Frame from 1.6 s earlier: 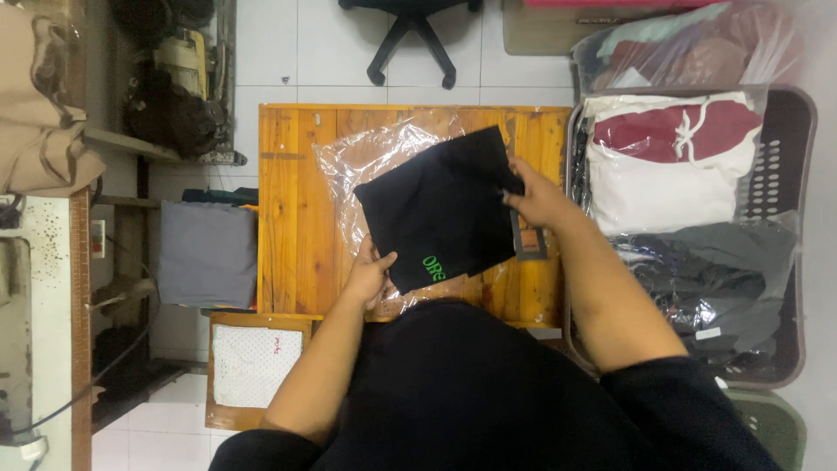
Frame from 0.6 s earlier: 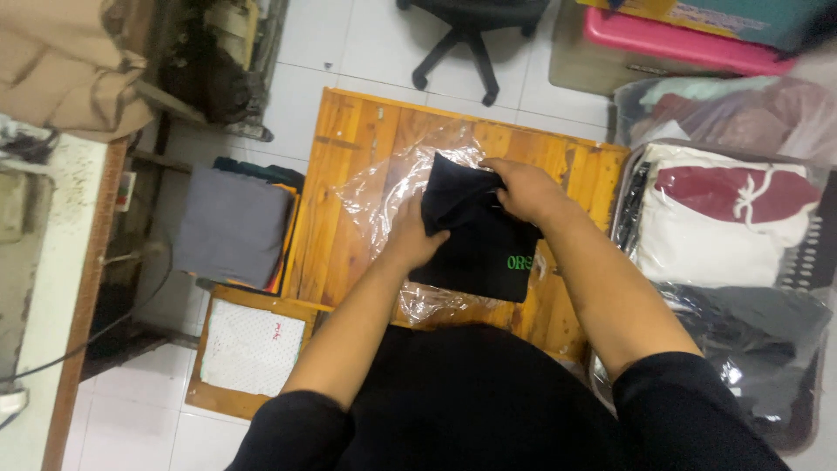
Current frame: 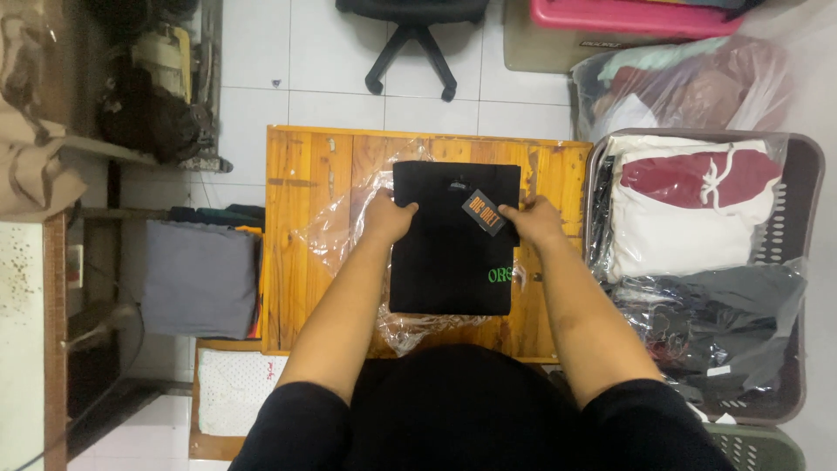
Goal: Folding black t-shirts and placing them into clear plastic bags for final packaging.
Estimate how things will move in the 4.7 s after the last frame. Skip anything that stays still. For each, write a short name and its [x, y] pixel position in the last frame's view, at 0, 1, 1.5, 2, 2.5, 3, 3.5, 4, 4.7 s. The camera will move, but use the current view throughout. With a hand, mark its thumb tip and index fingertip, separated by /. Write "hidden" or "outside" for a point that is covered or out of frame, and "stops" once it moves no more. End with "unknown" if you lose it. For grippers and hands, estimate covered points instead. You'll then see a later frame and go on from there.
black t-shirt with green lettering: [454, 238] [470, 244] [558, 225] [622, 303] [587, 316] [529, 323] [476, 283] [496, 270] [476, 243]
clear plastic packaging bag: [403, 246] [403, 246] [400, 245] [398, 230] [388, 226] [400, 243] [452, 235] [491, 178] [484, 221]
left hand: [417, 206]/[394, 196] [456, 228]/[466, 211] [465, 338]/[461, 297] [469, 341]/[461, 294] [451, 286]/[450, 282] [458, 291]/[456, 291] [542, 316]/[536, 315] [456, 255]/[418, 214] [437, 307]/[470, 315]
right hand: [501, 210]/[525, 205] [459, 238]/[482, 222] [563, 222]/[588, 195] [625, 302]/[661, 271] [590, 320]/[612, 282] [533, 324]/[506, 291] [484, 289]/[482, 270] [503, 246]/[525, 199] [480, 210]/[507, 175]

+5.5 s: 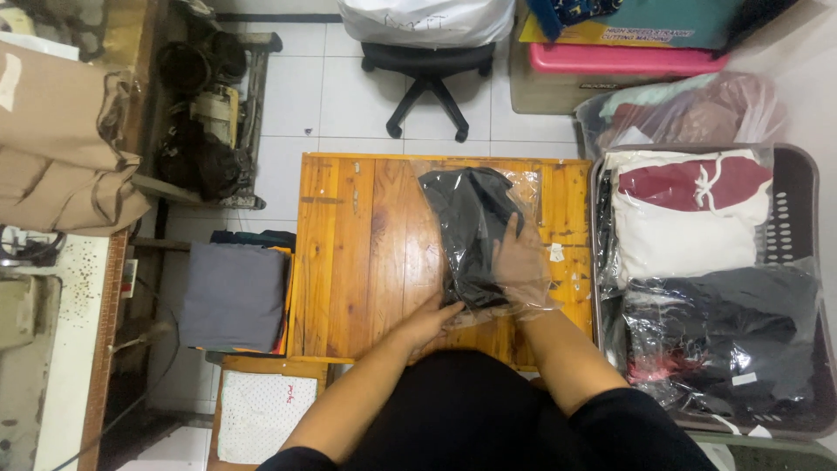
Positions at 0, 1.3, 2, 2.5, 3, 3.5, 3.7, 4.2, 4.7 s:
black t-shirt with green lettering: [473, 238] [475, 234] [482, 234] [490, 227] [476, 237] [493, 230] stops
left hand: [466, 302]/[448, 289] [452, 289]/[453, 279] [493, 199]/[493, 199] [494, 205]/[495, 208] [439, 216]/[433, 222] [451, 228]/[432, 228] [440, 244]/[440, 241] [448, 253]/[438, 250] [466, 292]/[441, 257]
right hand: [495, 242]/[513, 212] [475, 198]/[503, 174] [487, 217]/[497, 190] [489, 190]/[500, 180] [491, 200]/[497, 181] [497, 195]/[531, 177] [488, 227]/[507, 201] [440, 225]/[451, 203] [446, 230]/[447, 195]

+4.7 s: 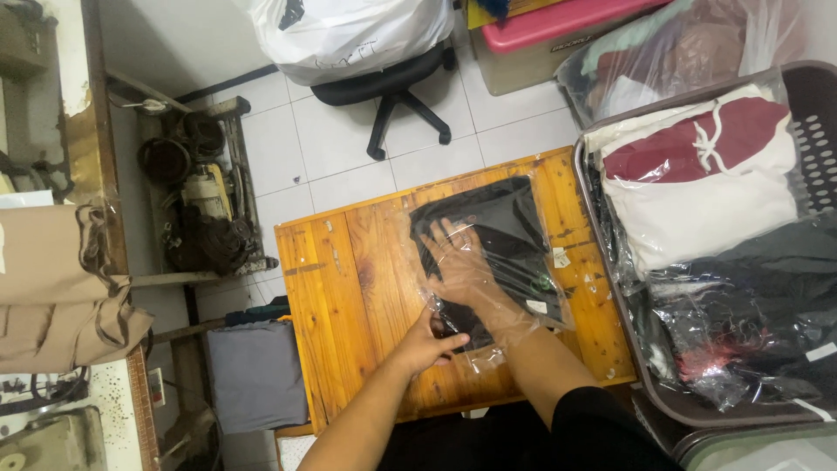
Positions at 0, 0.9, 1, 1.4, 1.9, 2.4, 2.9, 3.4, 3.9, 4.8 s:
black t-shirt with green lettering: [485, 262] [483, 268] [484, 264] [489, 269] [492, 272] [502, 272] [496, 278] [494, 284] [495, 285] [495, 301]
clear plastic packaging bag: [485, 264] [482, 273] [484, 271] [489, 276] [491, 282] [503, 282] [496, 286] [494, 294] [496, 296] [497, 310]
left hand: [469, 339]/[438, 301] [449, 347]/[424, 309] [447, 350]/[426, 310] [464, 339]/[449, 328] [478, 287]/[472, 268] [587, 283]/[588, 246] [497, 310]/[478, 268] [475, 372]/[440, 291] [452, 351]/[414, 323] [455, 361]/[456, 335]
right hand: [431, 278]/[423, 239] [500, 350]/[499, 307] [551, 365]/[541, 334] [603, 309]/[596, 298] [570, 317]/[575, 310] [583, 339]/[582, 331] [536, 321]/[536, 284] [528, 338]/[533, 285] [548, 316]/[560, 281] [577, 328]/[559, 313]

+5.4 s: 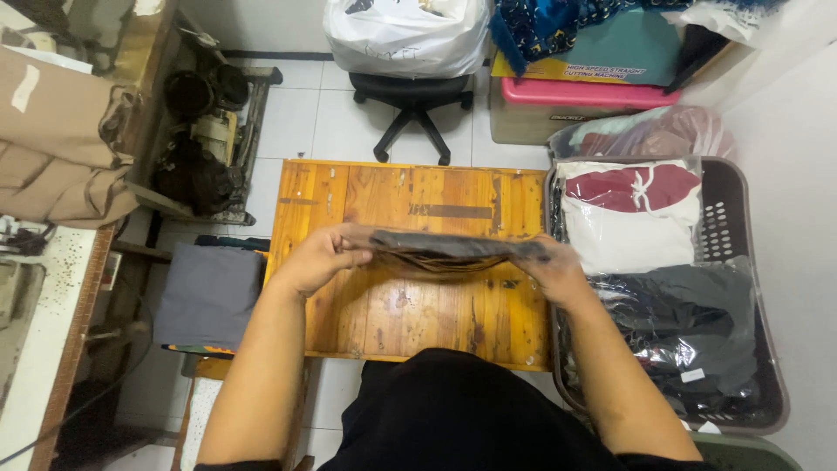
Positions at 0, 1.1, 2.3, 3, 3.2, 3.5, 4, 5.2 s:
black t-shirt with green lettering: [447, 251] [432, 245] [415, 235] [442, 241] [438, 241] [437, 240] [436, 242] [423, 232]
clear plastic packaging bag: [447, 249] [436, 244] [418, 233] [443, 238] [439, 238] [438, 238] [436, 242] [423, 232]
left hand: [374, 259]/[382, 230] [378, 248]/[371, 253] [470, 178]/[471, 167] [476, 145]/[472, 161] [474, 174]/[475, 165] [456, 177]/[472, 168] [456, 179]/[468, 174] [485, 206]/[462, 182]
right hand: [511, 266]/[515, 263] [522, 264]/[525, 266] [487, 268]/[499, 270] [507, 270]/[508, 275] [505, 269]/[500, 263] [503, 281]/[489, 266] [496, 292]/[485, 270] [470, 287]/[477, 278]

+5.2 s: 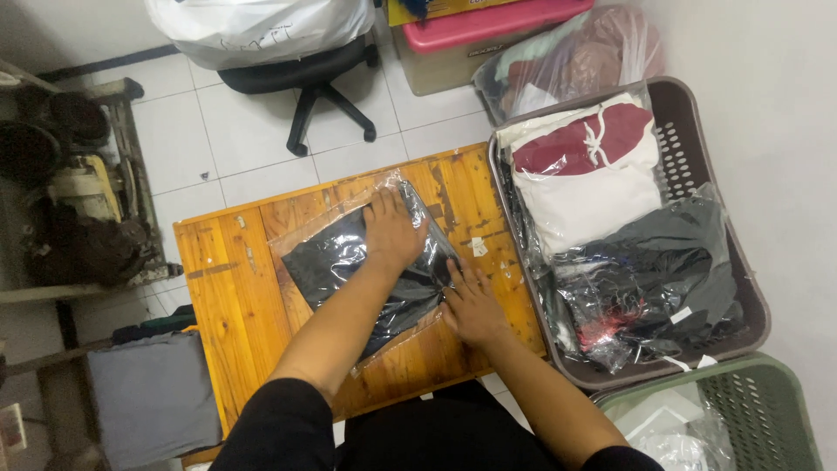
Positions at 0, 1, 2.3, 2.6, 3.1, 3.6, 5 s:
black t-shirt with green lettering: [369, 266] [366, 259] [366, 270] [361, 276] [358, 266] [363, 266] [753, 287]
clear plastic packaging bag: [369, 266] [366, 259] [366, 267] [360, 273] [357, 264] [363, 264] [754, 283]
left hand: [430, 218]/[394, 194] [433, 229]/[415, 192] [354, 304]/[339, 275] [358, 292]/[335, 263] [366, 279]/[335, 239] [362, 273]/[337, 238] [675, 250]/[672, 256]
right hand: [440, 305]/[444, 289] [416, 293]/[436, 243] [406, 243]/[399, 218] [371, 239]/[371, 202] [359, 252]/[357, 208] [421, 221]/[433, 191] [709, 318]/[751, 307]

